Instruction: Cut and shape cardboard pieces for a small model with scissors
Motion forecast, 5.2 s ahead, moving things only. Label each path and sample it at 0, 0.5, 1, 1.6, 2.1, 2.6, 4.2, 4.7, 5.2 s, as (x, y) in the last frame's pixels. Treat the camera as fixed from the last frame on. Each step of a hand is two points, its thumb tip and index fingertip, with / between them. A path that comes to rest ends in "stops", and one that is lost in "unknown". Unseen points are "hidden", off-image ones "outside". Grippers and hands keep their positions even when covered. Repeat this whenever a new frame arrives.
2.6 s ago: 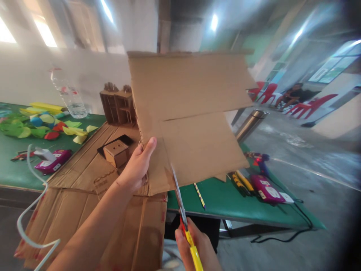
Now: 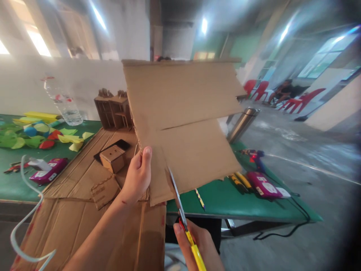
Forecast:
large brown cardboard sheet: (183, 127) (186, 130) (196, 131) (201, 132) (201, 132) (201, 131) (214, 120) (209, 122) (215, 123)
yellow and red scissors: (184, 222) (186, 225) (191, 226) (193, 226) (191, 224) (191, 223) (193, 224) (197, 227) (197, 226)
left hand: (151, 147)/(146, 165) (154, 148)/(148, 164) (161, 152)/(154, 167) (166, 154)/(161, 169) (166, 153)/(159, 168) (167, 152)/(159, 168) (165, 152)/(158, 170) (168, 157)/(162, 174) (171, 156)/(161, 173)
right hand: (175, 219)/(174, 240) (180, 223)/(180, 247) (184, 225)/(178, 237) (182, 217)/(187, 245) (177, 218)/(181, 243) (174, 217)/(177, 236) (176, 214)/(178, 228) (181, 215)/(183, 236) (180, 216)/(188, 240)

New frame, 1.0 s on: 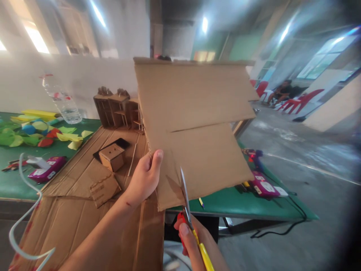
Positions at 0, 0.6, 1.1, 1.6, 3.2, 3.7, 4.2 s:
large brown cardboard sheet: (196, 129) (200, 131) (201, 131) (200, 130) (214, 119) (209, 120) (215, 121)
left hand: (161, 150)/(154, 166) (166, 152)/(161, 167) (166, 152)/(159, 167) (167, 151)/(158, 167) (165, 150)/(158, 168) (168, 155)/(162, 172) (171, 154)/(161, 171)
right hand: (183, 223)/(177, 235) (181, 215)/(185, 242) (176, 216)/(180, 240) (173, 214)/(176, 234) (175, 212)/(177, 226) (180, 213)/(182, 233) (179, 214)/(187, 237)

